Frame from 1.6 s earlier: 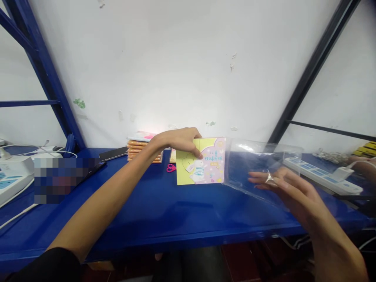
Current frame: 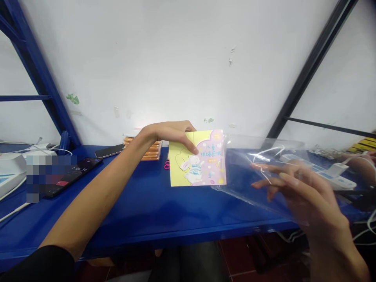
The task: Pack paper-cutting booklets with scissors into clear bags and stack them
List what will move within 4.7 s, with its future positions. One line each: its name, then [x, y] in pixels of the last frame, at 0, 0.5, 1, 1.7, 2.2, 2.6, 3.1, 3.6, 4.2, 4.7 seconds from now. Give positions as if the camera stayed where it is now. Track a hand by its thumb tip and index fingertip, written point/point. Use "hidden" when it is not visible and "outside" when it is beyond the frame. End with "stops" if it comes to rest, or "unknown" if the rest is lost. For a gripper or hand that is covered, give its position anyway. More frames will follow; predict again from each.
yellow and lilac paper-cutting booklet: [197, 159] [195, 169] [194, 170] [195, 163] [210, 164] [228, 168] [271, 130] [224, 162] [171, 154] [170, 165]
clear plastic bag: [263, 172] [269, 175] [264, 172] [256, 169] [229, 171] [228, 178] [248, 152] [227, 158] [172, 151] [171, 163]
left hand: [199, 156]/[196, 153] [196, 162]/[194, 159] [194, 166]/[197, 161] [196, 158]/[193, 154] [199, 158]/[199, 161] [213, 157]/[217, 162] [236, 148]/[227, 117] [219, 151]/[219, 148] [164, 138]/[166, 135] [161, 143]/[164, 145]
right hand: [280, 173]/[281, 186] [293, 178]/[298, 190] unknown

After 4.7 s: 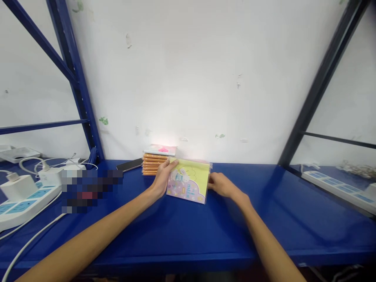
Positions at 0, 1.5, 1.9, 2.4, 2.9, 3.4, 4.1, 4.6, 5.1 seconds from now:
yellow and lilac paper-cutting booklet: [189, 181] [186, 184] [185, 184] [185, 184] [185, 184] [186, 183] [186, 183] [189, 189] [207, 223]
clear plastic bag: [189, 179] [185, 183] [184, 182] [185, 182] [185, 182] [186, 182] [186, 182] [189, 187] [207, 222]
pink scissors: hidden [192, 155] [190, 154] [188, 159] [185, 164] [188, 166] [186, 174] [188, 194] [203, 224]
left hand: [181, 160]/[182, 162] [181, 165]/[184, 164] [180, 161]/[184, 163] [179, 165]/[183, 164] [179, 162]/[183, 164] [175, 163]/[180, 165] [175, 164]/[179, 164] [181, 177]/[183, 172] [193, 198]/[193, 194]
right hand: [205, 175]/[209, 178] [186, 161]/[191, 161] [186, 160]/[189, 159] [186, 157]/[187, 166] [186, 164]/[184, 163] [191, 162]/[193, 168] [185, 165]/[186, 168] [206, 159]/[208, 156] [214, 195]/[210, 197]

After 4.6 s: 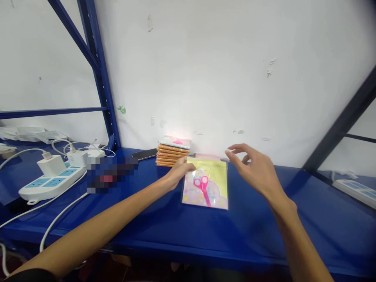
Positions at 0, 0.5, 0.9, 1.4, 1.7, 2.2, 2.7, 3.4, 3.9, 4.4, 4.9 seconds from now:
yellow and lilac paper-cutting booklet: [206, 183] [223, 220] [222, 221] [221, 224] [223, 227] [222, 226] [221, 228] [222, 226] [221, 222] [222, 220] [219, 188]
clear plastic bag: [206, 182] [223, 219] [222, 221] [221, 224] [223, 227] [222, 226] [221, 228] [222, 226] [221, 222] [222, 220] [219, 188]
pink scissors: [204, 188] [218, 220] [217, 219] [217, 222] [219, 223] [218, 222] [219, 224] [218, 222] [216, 221] [218, 221] [215, 190]
left hand: [198, 170]/[200, 165] [208, 192]/[208, 189] [213, 194]/[212, 191] [216, 197]/[217, 199] [219, 198]/[224, 202] [216, 205]/[223, 204] [218, 203]/[226, 208] [218, 201]/[226, 203] [212, 190]/[212, 185] [214, 188]/[212, 188] [204, 168]/[201, 165]
right hand: [227, 154]/[228, 151] [231, 192]/[226, 195] [236, 195]/[230, 196] [237, 198]/[235, 205] [232, 195]/[231, 204] [235, 196]/[235, 207] [234, 200]/[232, 210] [237, 199]/[233, 206] [255, 199]/[256, 212] [246, 192]/[250, 211] [239, 198]/[232, 198]

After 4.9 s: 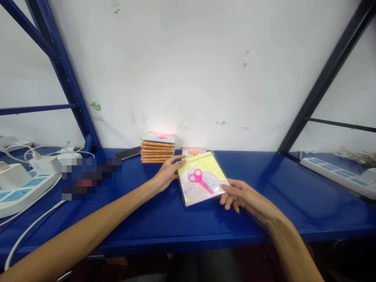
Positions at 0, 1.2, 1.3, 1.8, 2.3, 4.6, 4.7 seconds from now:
yellow and lilac paper-cutting booklet: [202, 179] [197, 152] stops
clear plastic bag: [202, 179] [197, 152] stops
pink scissors: [200, 180] [195, 152] stops
pink paper-cutting booklet: [159, 137] [159, 138] [159, 138] [165, 145] [216, 182] [219, 206] [216, 201]
clear plastic bag: [159, 136] [159, 138] [159, 137] [165, 145] [216, 182] [219, 207] [217, 203]
pink scissors: [162, 136] [163, 138] [163, 139] [167, 146] [212, 184] [223, 203] [220, 200]
white illustrated cover card: hidden hidden hidden hidden [218, 191] [223, 217] [219, 212]
left hand: [187, 161]/[186, 158] [161, 153]/[171, 143] [161, 151]/[170, 142] [168, 155]/[173, 155] [199, 199]/[211, 184] [201, 183]/[193, 188] [199, 180]/[194, 184]
right hand: [220, 186]/[215, 186] [208, 156]/[207, 154] [207, 157]/[206, 154] [211, 152]/[204, 155] [220, 179]/[214, 177] [224, 179]/[217, 185] [227, 172]/[217, 182]

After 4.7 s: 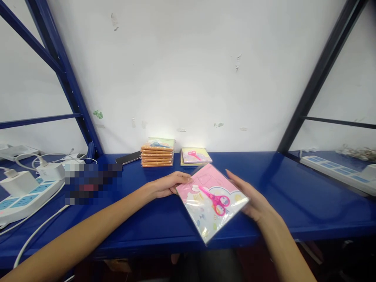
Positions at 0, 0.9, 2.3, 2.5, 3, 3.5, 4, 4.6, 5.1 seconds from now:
pink paper-cutting booklet: [211, 201] [200, 178] [202, 177] [203, 178] [196, 175] [200, 183] [200, 183] [202, 188] [202, 188]
clear plastic bag: [212, 203] [224, 182] [288, 193] stops
pink scissors: [216, 200] [211, 181] [215, 181] [218, 180] [238, 175] [254, 169] [254, 179] [235, 179] [236, 179]
white illustrated cover card: [216, 212] [210, 182] [209, 177] [212, 178] [224, 175] [238, 165] [242, 176] [229, 173] [238, 169]
left hand: [196, 181]/[192, 186] [194, 177]/[191, 181] [193, 177]/[195, 180] [194, 178]/[196, 183] [187, 176]/[192, 178] [190, 178]/[191, 181] [190, 171]/[195, 182] [188, 169]/[184, 183] [157, 156]/[165, 143]
right hand: [224, 172]/[214, 182] [231, 173]/[237, 167] [211, 177]/[220, 162] [218, 174]/[215, 173] [243, 169]/[239, 167] [259, 164]/[258, 165] [257, 173]/[253, 172] [239, 174]/[242, 172] [247, 169]/[242, 175]

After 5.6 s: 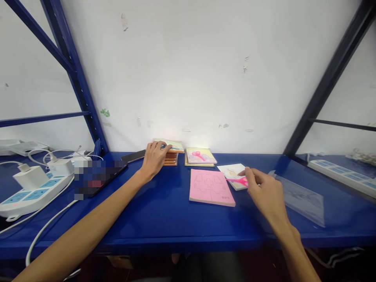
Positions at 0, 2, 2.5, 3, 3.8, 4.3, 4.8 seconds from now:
green and orange paper-cutting booklet: [169, 146] [224, 192] [216, 188] [210, 174] [202, 173] [208, 173] [219, 178]
clear plastic bag: [169, 146] [222, 192] [216, 189] [234, 176] [267, 174] [265, 178] [265, 178]
blue scissors: [164, 146] [240, 190] [230, 185] [220, 170] [213, 171] [220, 172] [227, 175]
left hand: [162, 152]/[172, 146] [197, 172]/[199, 174] [200, 177]/[203, 180] [193, 170]/[198, 171] [190, 172]/[192, 173] [195, 171]/[196, 173] [199, 174]/[204, 181]
right hand: [246, 170]/[239, 177] [238, 171]/[230, 173] [231, 167]/[221, 169] [232, 172]/[229, 167] [269, 169]/[273, 166] [238, 171]/[233, 183] [227, 171]/[225, 181]

